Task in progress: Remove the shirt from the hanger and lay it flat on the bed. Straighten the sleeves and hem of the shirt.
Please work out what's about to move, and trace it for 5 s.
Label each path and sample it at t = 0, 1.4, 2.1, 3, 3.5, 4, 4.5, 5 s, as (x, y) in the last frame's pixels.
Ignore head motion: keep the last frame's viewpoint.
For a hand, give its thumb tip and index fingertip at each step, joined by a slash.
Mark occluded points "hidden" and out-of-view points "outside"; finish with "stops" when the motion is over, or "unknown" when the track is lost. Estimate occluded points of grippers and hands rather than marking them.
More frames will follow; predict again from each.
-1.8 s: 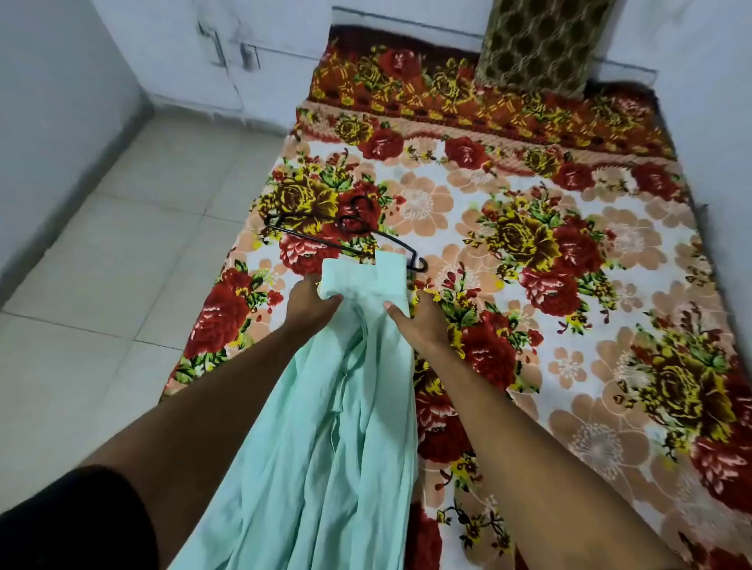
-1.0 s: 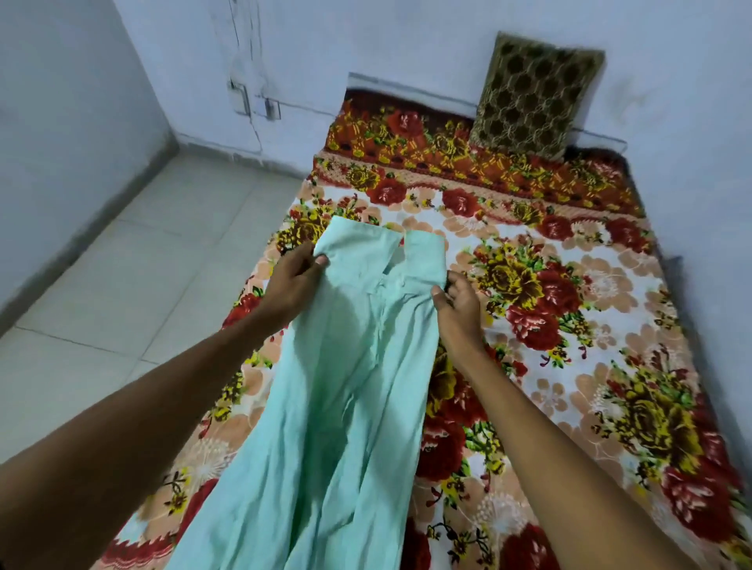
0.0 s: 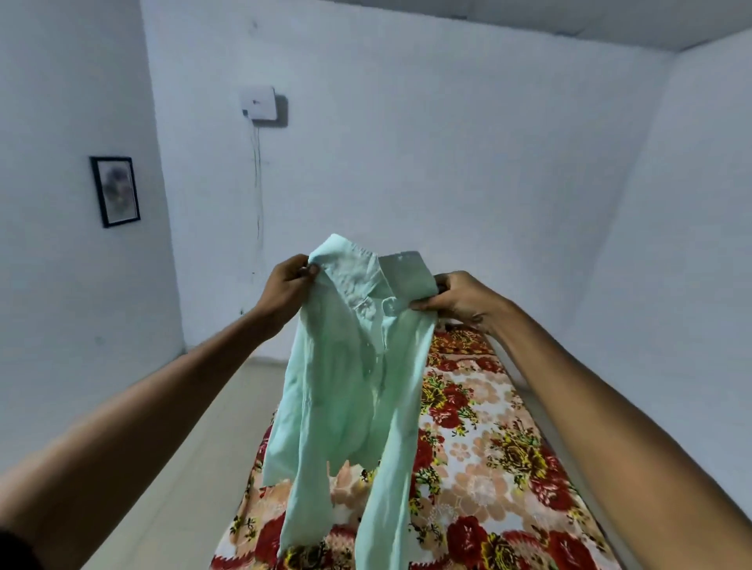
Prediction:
mint green shirt: (350, 394) outside outside (415, 514) (390, 521) (387, 531) (382, 523) (377, 522)
left hand: (317, 269)/(314, 284) (425, 432)/(391, 485) (398, 538)/outside (386, 378)/(379, 384) (370, 406)/(365, 411) (363, 429)/(357, 434) (343, 449)/(344, 453) (336, 453)/(332, 457)
right hand: (412, 312)/(413, 299) (623, 535)/(587, 487) outside (434, 401)/(441, 401) (406, 418)/(411, 420) (399, 439)/(409, 432) (380, 463)/(369, 452) (376, 460)/(367, 449)

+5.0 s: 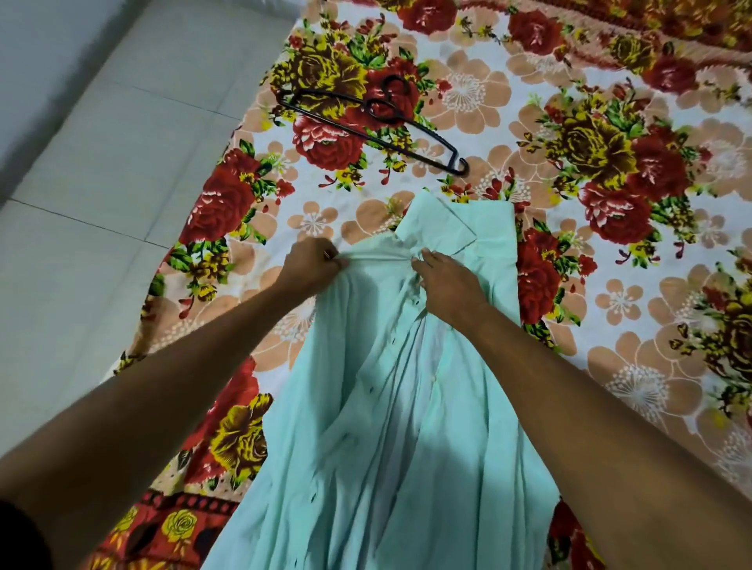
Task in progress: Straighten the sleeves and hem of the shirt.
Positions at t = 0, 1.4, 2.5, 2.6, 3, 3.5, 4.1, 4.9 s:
mint green shirt: (399, 405) (377, 473) (362, 515) (353, 516) (356, 498) (338, 506) (330, 509) (344, 481)
left hand: (343, 260)/(334, 263) (221, 405)/(213, 400) (128, 494)/(156, 485) (124, 508)/(138, 505) (126, 522)/(109, 504) outside (51, 516)/(50, 504) outside/(70, 546)
right hand: (427, 285)/(415, 255) (385, 469)/(375, 460) outside outside outside (193, 563)/(174, 553) outside/(140, 568) outside

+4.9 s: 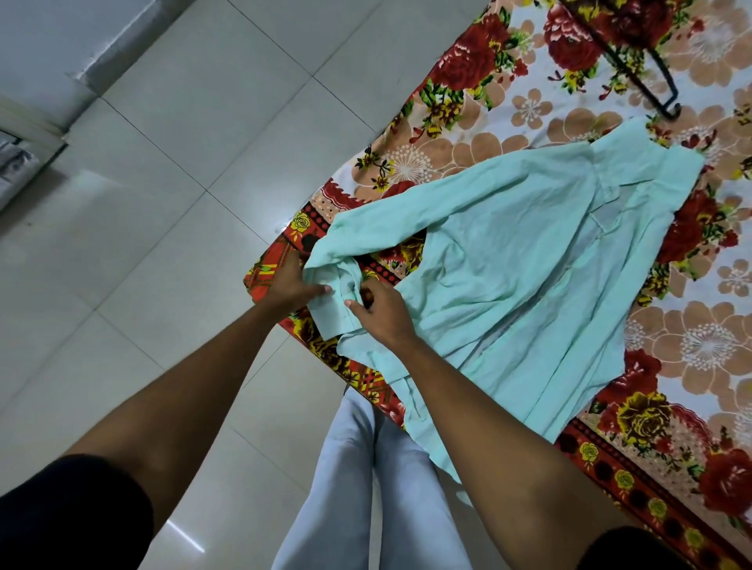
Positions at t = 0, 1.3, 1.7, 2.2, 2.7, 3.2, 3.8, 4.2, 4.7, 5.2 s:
mint green shirt: (511, 288) (530, 287) (543, 295) (555, 300) (560, 305) (580, 328) (563, 317) (544, 294) (547, 307) (549, 321)
left hand: (332, 288)/(308, 258) (565, 342)/(579, 318) (569, 383)/(588, 361) (608, 412)/(600, 415) (589, 429)/(580, 419) (621, 467)/(615, 464) (566, 448)/(566, 437) (481, 437)/(502, 406) (476, 427)/(480, 423) (466, 471)/(497, 460)
right hand: (350, 301)/(362, 299) (625, 344)/(625, 359) (626, 389)/(620, 392) (584, 444)/(600, 451) (549, 473)/(545, 470) (641, 485)/(604, 469) (598, 496)/(618, 492) (512, 449)/(521, 445) (541, 496)/(538, 487) (576, 532)/(563, 515)

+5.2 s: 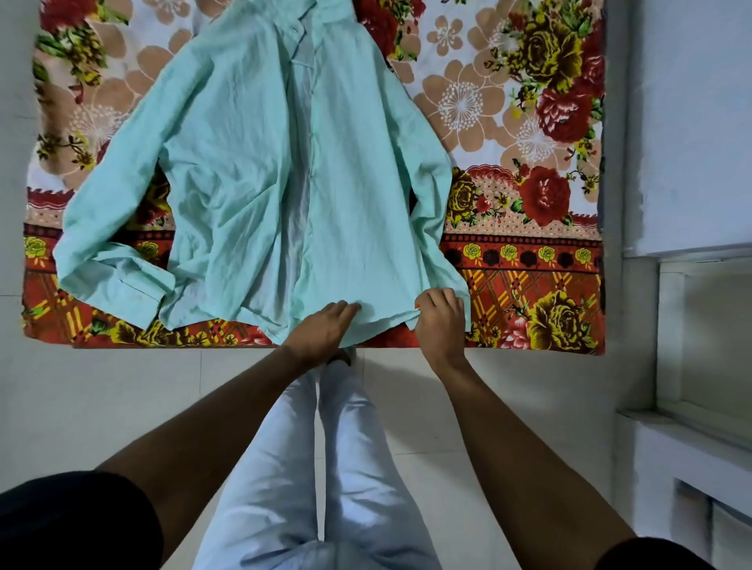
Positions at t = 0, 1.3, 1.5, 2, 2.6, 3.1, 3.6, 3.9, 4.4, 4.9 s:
left hand: (333, 335)/(351, 308) (239, 296)/(218, 263) (225, 287)/(218, 270) (237, 276)/(235, 280) (248, 298)/(252, 296) (267, 325)/(253, 273) (282, 303)/(273, 278) (277, 302)/(282, 298) (283, 309)/(286, 309) (264, 329)/(266, 321)
right hand: (434, 311)/(423, 308) (260, 290)/(264, 276) (233, 274)/(249, 265) (242, 266)/(245, 266) (264, 276)/(279, 267) (278, 286)/(291, 275) (281, 279)/(272, 278) (286, 282)/(294, 278) (280, 285)/(296, 289) (301, 301)/(309, 301)

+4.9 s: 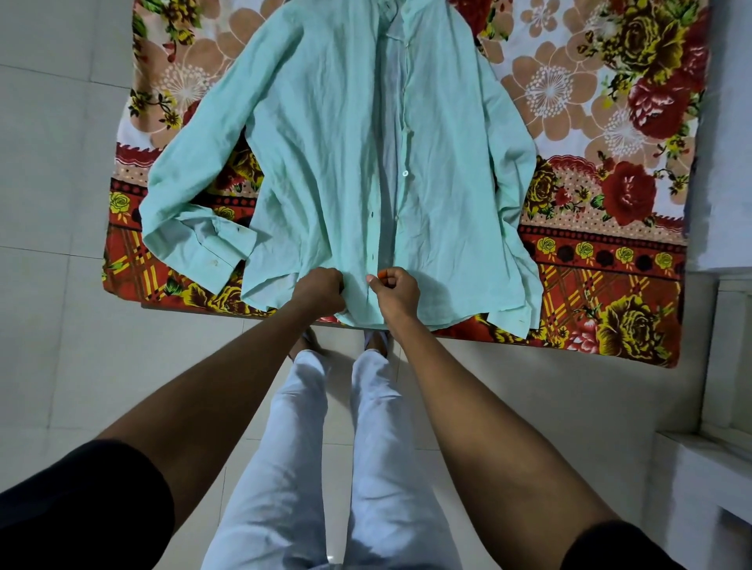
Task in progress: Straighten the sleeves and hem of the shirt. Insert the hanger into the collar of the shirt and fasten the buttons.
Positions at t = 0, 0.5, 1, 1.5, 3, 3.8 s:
mint green shirt: (382, 153) (375, 153) (375, 153) (377, 97) (382, 123) (383, 116)
left hand: (333, 304)/(333, 297) (357, 237)/(349, 210) (338, 52)/(324, 18) outside outside outside
right hand: (371, 280)/(378, 281) (395, 224)/(395, 208) (392, 34)/(397, 14) outside outside (484, 29)/outside

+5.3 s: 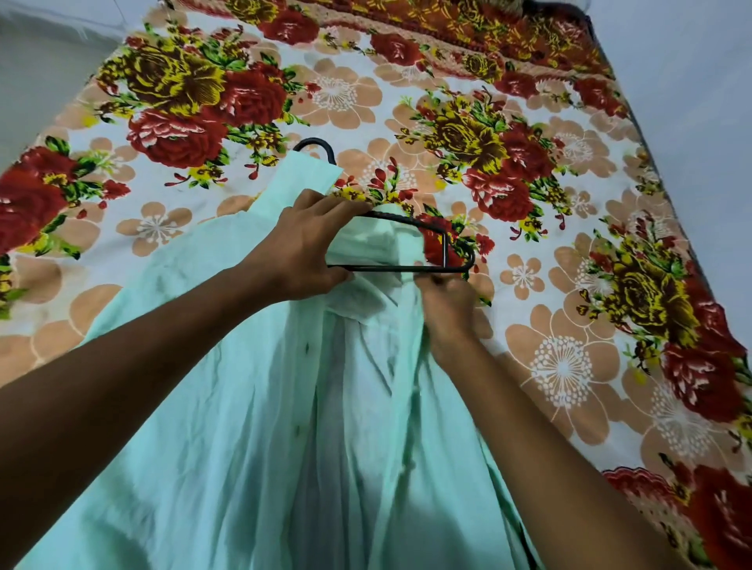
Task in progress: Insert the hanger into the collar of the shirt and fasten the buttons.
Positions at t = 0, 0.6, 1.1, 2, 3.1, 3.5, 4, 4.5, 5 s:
mint green shirt: (323, 435) (332, 445) (309, 489) outside outside outside outside outside outside
black plastic hanger: (347, 239) (360, 262) (328, 249) hidden hidden hidden hidden hidden hidden
left hand: (351, 275)/(364, 204) (338, 294)/(362, 231) (330, 314)/(334, 266) outside outside outside outside outside outside
right hand: (413, 270)/(411, 282) (423, 232)/(422, 247) (363, 292)/(360, 273) outside outside outside outside outside outside

